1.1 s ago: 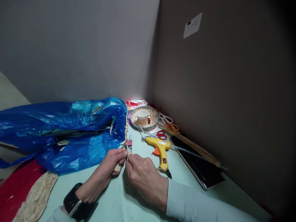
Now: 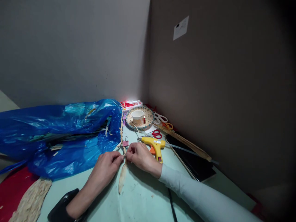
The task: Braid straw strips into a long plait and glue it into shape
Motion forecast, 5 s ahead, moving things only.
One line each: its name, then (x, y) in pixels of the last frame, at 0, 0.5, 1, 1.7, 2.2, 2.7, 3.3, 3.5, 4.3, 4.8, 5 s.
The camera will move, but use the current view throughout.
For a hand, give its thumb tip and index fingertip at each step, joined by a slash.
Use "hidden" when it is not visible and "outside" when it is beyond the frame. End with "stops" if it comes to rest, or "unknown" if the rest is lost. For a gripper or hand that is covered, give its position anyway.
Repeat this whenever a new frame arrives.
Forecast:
wide straw strip: (186, 142) (186, 142) (186, 142) (186, 142) (186, 142) (186, 142) (178, 140) (157, 167) (138, 174) stops
left hand: (125, 156)/(122, 167) (132, 168)/(134, 170) (129, 151)/(127, 154) (129, 153)/(128, 161) (129, 155)/(125, 159) (130, 155)/(121, 164) unknown
right hand: (129, 155)/(127, 158) (127, 157)/(126, 159) (127, 154)/(127, 160) (129, 179)/(123, 175) (133, 158)/(135, 161) (140, 162)/(137, 156) (167, 129)/(165, 132) (146, 150)/(142, 149) (132, 157)/(133, 159) (129, 156)/(132, 160) (129, 156)/(131, 160)

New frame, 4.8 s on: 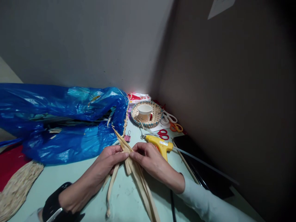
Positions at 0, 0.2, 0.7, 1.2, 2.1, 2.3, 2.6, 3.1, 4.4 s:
wide straw strip: (139, 178) (138, 178) (137, 181) (132, 184) (138, 179) (133, 186) (136, 186) (160, 186) (163, 202)
narrow straw strip: (147, 188) (147, 190) (146, 192) (138, 191) (211, 122) (232, 102) (185, 154) stops
left hand: (132, 153)/(134, 153) (133, 153)/(133, 155) (132, 154)/(132, 155) (132, 157)/(132, 158) (133, 156)/(133, 157) (134, 156)/(130, 160) (135, 156)/(133, 157) (130, 152)/(131, 155) unknown

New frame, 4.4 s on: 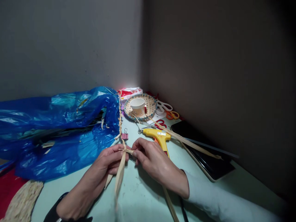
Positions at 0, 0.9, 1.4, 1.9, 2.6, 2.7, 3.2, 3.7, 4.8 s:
wide straw strip: (166, 194) (177, 216) (160, 208) (156, 206) (159, 217) (160, 216) (163, 193) (146, 199) (166, 190)
right hand: (134, 151)/(133, 155) (137, 175)/(143, 182) (132, 151)/(132, 154) (129, 153)/(132, 159) (130, 166)/(124, 165) (130, 166)/(124, 167) (136, 154)/(131, 151) (126, 152)/(131, 164) (130, 155)/(128, 168)

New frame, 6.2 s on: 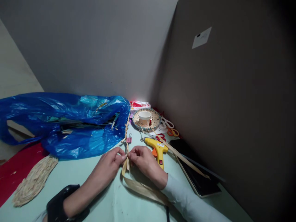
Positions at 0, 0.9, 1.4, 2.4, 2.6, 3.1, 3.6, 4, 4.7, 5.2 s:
wide straw strip: (141, 188) (135, 196) (108, 198) (107, 196) (108, 191) (109, 183) (107, 190) (108, 186) (103, 196) (107, 196)
narrow straw strip: (179, 155) (179, 155) (179, 155) (179, 155) (179, 155) (172, 153) (173, 146) (184, 140) (152, 177) (154, 196)
right hand: (129, 154)/(129, 162) (129, 153)/(129, 156) (131, 157)/(128, 160) (147, 147)/(149, 154) (165, 136)/(163, 141) (165, 138)/(167, 144) (161, 142)/(160, 145) (177, 127)/(173, 129) (139, 159)/(139, 164) (141, 166)/(146, 175)

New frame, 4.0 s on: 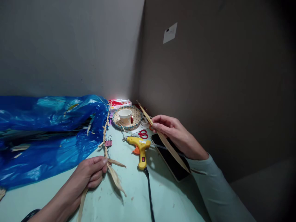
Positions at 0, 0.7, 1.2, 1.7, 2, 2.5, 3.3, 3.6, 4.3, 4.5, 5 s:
wide straw strip: (82, 204) (75, 219) (80, 217) (81, 218) (81, 217) (79, 219) (83, 218) outside outside outside hidden
narrow straw strip: (161, 135) (132, 180) (136, 197) (139, 203) (140, 208) (115, 162) (88, 210) (97, 184) (96, 208) (99, 206) hidden
left hand: (111, 157)/(107, 167) (112, 160)/(107, 166) (112, 158)/(112, 163) (113, 158)/(112, 164) (113, 158)/(109, 164) (111, 158)/(106, 165) (111, 160)/(113, 162) (109, 163)/(111, 161) (110, 163)/(107, 157) (106, 164)/(106, 165) (108, 182)/(113, 178)
right hand: (153, 123)/(150, 126) (118, 163)/(118, 169) (122, 169)/(127, 178) (122, 171)/(123, 175) (121, 169)/(121, 173) (120, 167)/(118, 173) (110, 184)/(104, 179) (100, 187)/(101, 182) (106, 162)/(109, 172) stops

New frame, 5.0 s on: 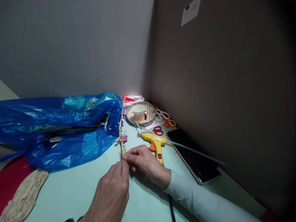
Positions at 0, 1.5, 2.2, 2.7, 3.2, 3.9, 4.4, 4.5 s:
wide straw strip: hidden (106, 201) outside (119, 207) (140, 193) (137, 203) (127, 205) (127, 206)
narrow straw strip: hidden (138, 206) (164, 203) (151, 192) (158, 196) (129, 161) (131, 158) (130, 159)
left hand: (126, 175)/(131, 172) (130, 159)/(128, 163) (125, 159)/(124, 164) (126, 171)/(130, 174) (128, 157)/(127, 161) (131, 160)/(128, 174) (127, 159)/(128, 169) (127, 160)/(126, 172)
right hand: (123, 157)/(125, 165) (123, 163)/(124, 160) (127, 158)/(130, 168) (125, 160)/(126, 172) (124, 160)/(125, 172) (131, 163)/(131, 172) (127, 160)/(129, 171) (129, 159)/(131, 167)

